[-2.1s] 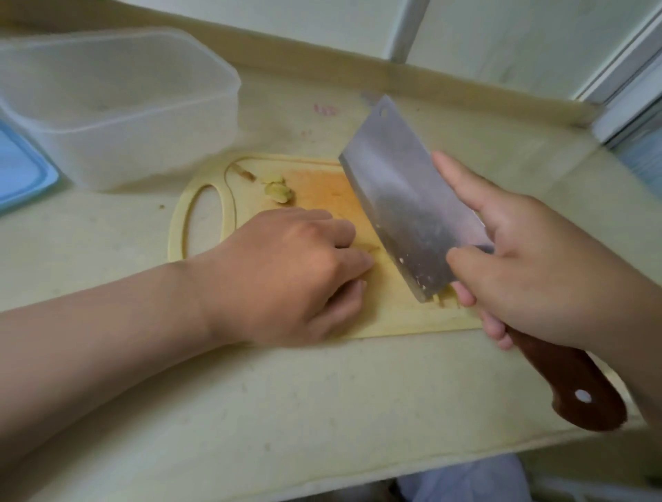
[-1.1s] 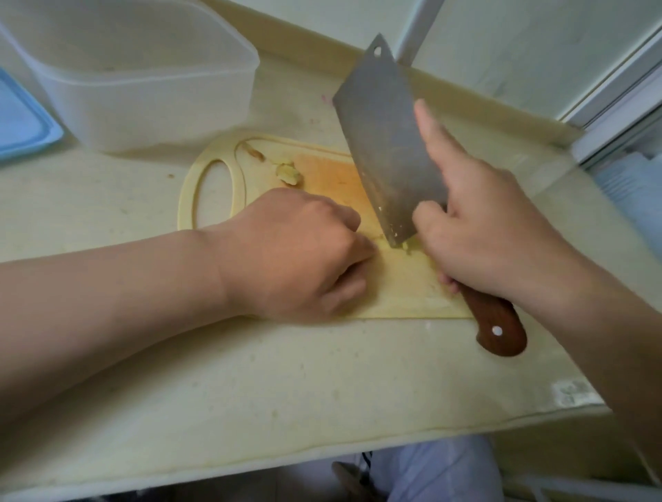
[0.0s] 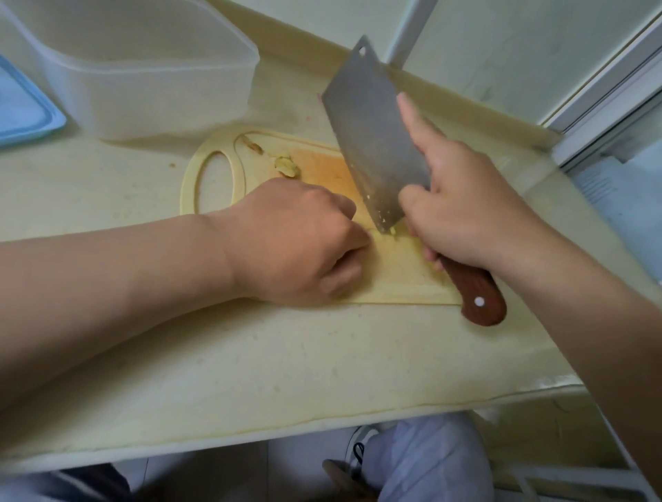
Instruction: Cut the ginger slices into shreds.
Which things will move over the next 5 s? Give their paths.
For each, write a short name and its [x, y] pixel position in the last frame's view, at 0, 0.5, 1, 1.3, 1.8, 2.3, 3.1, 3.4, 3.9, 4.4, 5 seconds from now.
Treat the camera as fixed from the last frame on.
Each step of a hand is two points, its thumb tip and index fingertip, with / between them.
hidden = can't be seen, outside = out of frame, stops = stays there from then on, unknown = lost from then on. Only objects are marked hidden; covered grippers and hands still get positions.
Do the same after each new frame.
steel cleaver with wooden handle: [391, 164] [380, 164] [384, 172] [410, 183] [394, 169] [380, 154] [402, 186] [370, 164] [395, 199] [381, 178] [382, 183]
left hand: [369, 254]/[358, 246] [369, 254]/[360, 246] [368, 251]/[359, 243] [365, 250]/[344, 248] [364, 251]/[350, 248] [369, 250]/[356, 247] [366, 250]/[348, 246] [367, 249]/[361, 244] [366, 249]/[352, 247] [365, 251]/[348, 250] [354, 226]/[321, 240]
right hand: [416, 193]/[396, 80] [409, 185]/[378, 82] [409, 190]/[377, 86] [429, 221]/[432, 97] [418, 207]/[409, 87] [407, 191]/[392, 77] [428, 222]/[413, 101] [400, 185]/[368, 82] [427, 223]/[387, 112] [410, 200]/[377, 93] [408, 204]/[371, 95]

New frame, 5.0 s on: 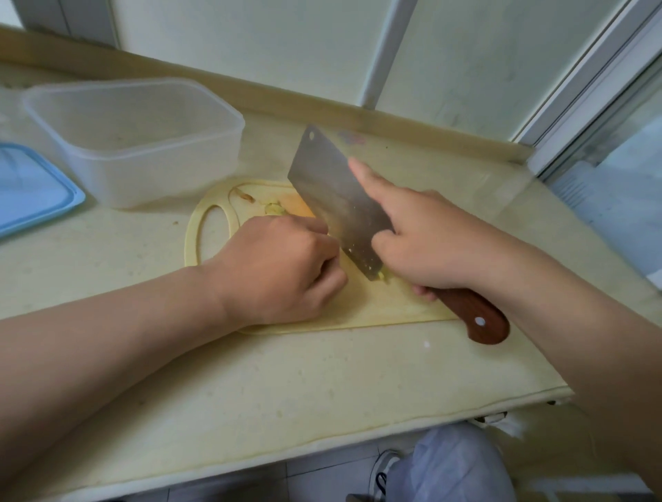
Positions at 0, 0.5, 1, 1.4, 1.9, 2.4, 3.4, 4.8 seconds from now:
steel cleaver with wooden handle: [359, 218] [364, 216] [360, 206] [374, 228] [411, 196] [379, 180] [394, 175] [398, 172]
yellow ginger slices: [351, 264] [351, 264] [351, 264] [382, 278] [424, 234] stops
left hand: [337, 259]/[310, 274] [316, 236]/[289, 259] [319, 239]/[287, 262] [306, 218]/[290, 240] [325, 252]/[322, 240] [319, 227]/[313, 228] [247, 194]/[244, 202] [270, 194]/[289, 191]
right hand: [384, 234]/[340, 147] [392, 247]/[367, 148] [386, 223]/[360, 139] [401, 246]/[374, 168] [428, 212]/[412, 139] [396, 200]/[386, 123] [413, 200]/[405, 114] [418, 201]/[412, 115]

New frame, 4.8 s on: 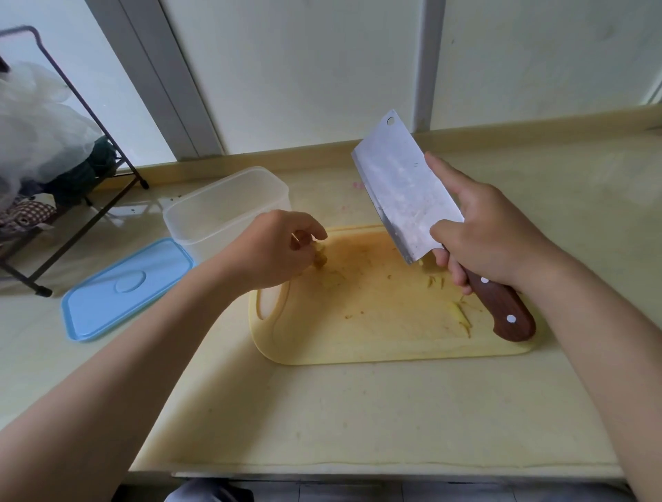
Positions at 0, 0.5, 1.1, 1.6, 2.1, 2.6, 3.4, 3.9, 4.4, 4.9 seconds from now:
yellow ginger slice: [319, 247] [319, 247] [319, 247] [319, 247] [319, 247] [320, 244] [379, 278] [384, 292] hidden hidden
left hand: [307, 244]/[325, 238] [303, 243]/[319, 246] [364, 278]/[376, 276] [300, 239]/[309, 238] [296, 238]/[313, 235] [317, 239]/[328, 234] [370, 264]/[378, 261] [379, 290]/[382, 287] [371, 270]/[367, 283] [362, 288]/[372, 281]

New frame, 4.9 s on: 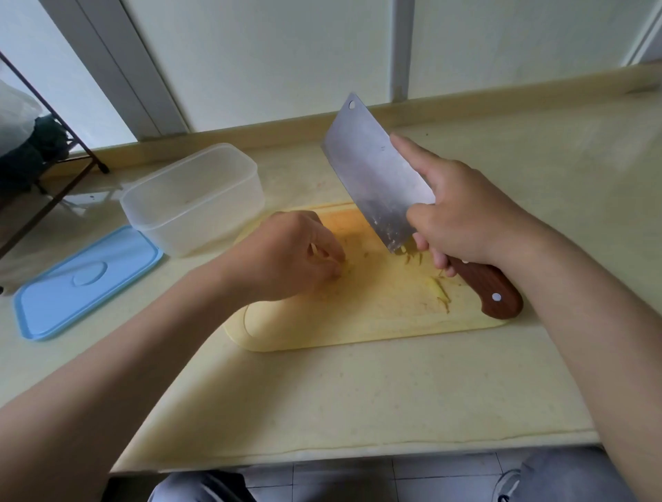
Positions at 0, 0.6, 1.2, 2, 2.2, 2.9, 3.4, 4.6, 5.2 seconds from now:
steel cleaver with wooden handle: [390, 189] [391, 208] [387, 239] [375, 237] [378, 249] [358, 223] [350, 220] [353, 213] [359, 222]
yellow ginger slice: hidden [344, 269] [358, 269] [357, 271] [357, 271] [356, 275] [354, 277] stops
left hand: [338, 268]/[348, 260] [333, 275]/[340, 274] [339, 292]/[348, 273] [338, 299]/[348, 278] [338, 299]/[351, 278] [338, 298]/[357, 273] [336, 297]/[357, 271] stops
right hand: [425, 207]/[391, 125] [422, 224]/[383, 139] [417, 259]/[362, 171] [408, 267]/[347, 178] [416, 269]/[348, 185] [385, 234]/[332, 162] [380, 231]/[326, 161] [384, 237]/[335, 154] [393, 249]/[343, 157]

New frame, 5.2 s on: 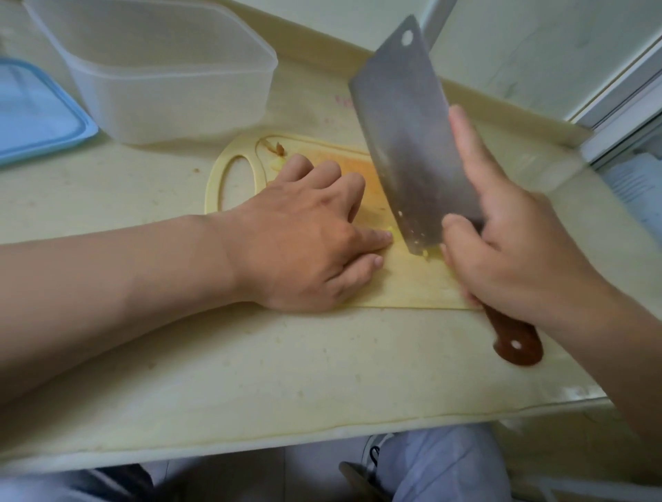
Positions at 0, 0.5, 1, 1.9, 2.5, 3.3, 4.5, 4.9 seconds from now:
steel cleaver with wooden handle: [430, 174] [415, 178] [425, 170] [429, 167] [397, 174] [429, 176] [379, 164] [410, 185]
left hand: [382, 249]/[384, 230] [382, 250]/[384, 231] [381, 252]/[384, 231] [379, 250]/[367, 240] [379, 250]/[368, 241] [360, 233]/[326, 242] [340, 196]/[322, 210] [337, 194]/[320, 210]
right hand: [452, 215]/[455, 89] [449, 209]/[426, 93] [445, 211]/[443, 89] [446, 208]/[450, 90] [433, 198]/[399, 88] [452, 218]/[453, 94] [414, 181]/[372, 77] [449, 220]/[419, 104]

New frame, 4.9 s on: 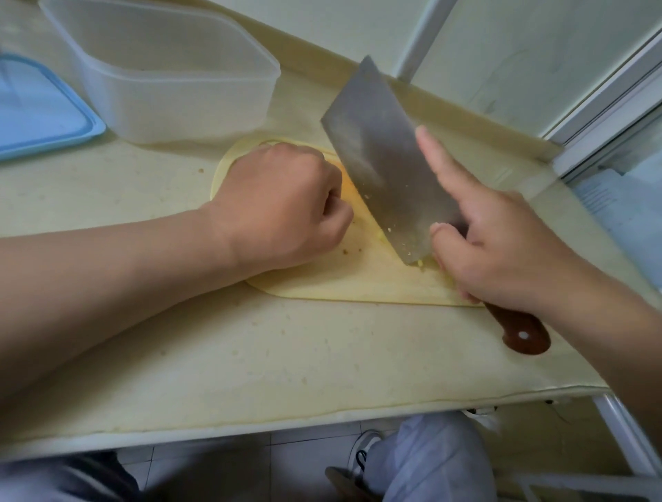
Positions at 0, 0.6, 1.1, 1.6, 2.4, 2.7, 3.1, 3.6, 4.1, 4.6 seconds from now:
steel cleaver with wooden handle: [404, 189] [417, 197] [393, 170] [430, 188] [399, 149] [405, 143] [414, 145] [431, 186] [384, 156] [373, 158]
yellow ginger slice: [382, 239] [382, 239] [413, 241] [441, 242] [436, 230] [434, 225] [432, 218] hidden hidden hidden
yellow ginger slice: hidden hidden hidden hidden [314, 198] [329, 208] [349, 221] [376, 238] stops
left hand: [338, 195]/[320, 211] [339, 198]/[320, 212] [336, 195]/[317, 209] [322, 173]/[313, 182] [324, 205]/[315, 197] [334, 181]/[329, 184] [374, 244]/[362, 238] [365, 265]/[355, 248] [365, 266]/[357, 248] [369, 267]/[349, 251]
right hand: [439, 223]/[414, 116] [448, 236]/[434, 125] [424, 196]/[403, 93] [458, 208]/[440, 126] [416, 175]/[416, 85] [423, 174]/[424, 82] [430, 178]/[429, 90] [447, 219]/[453, 114] [413, 185]/[388, 85] [407, 184]/[370, 87]

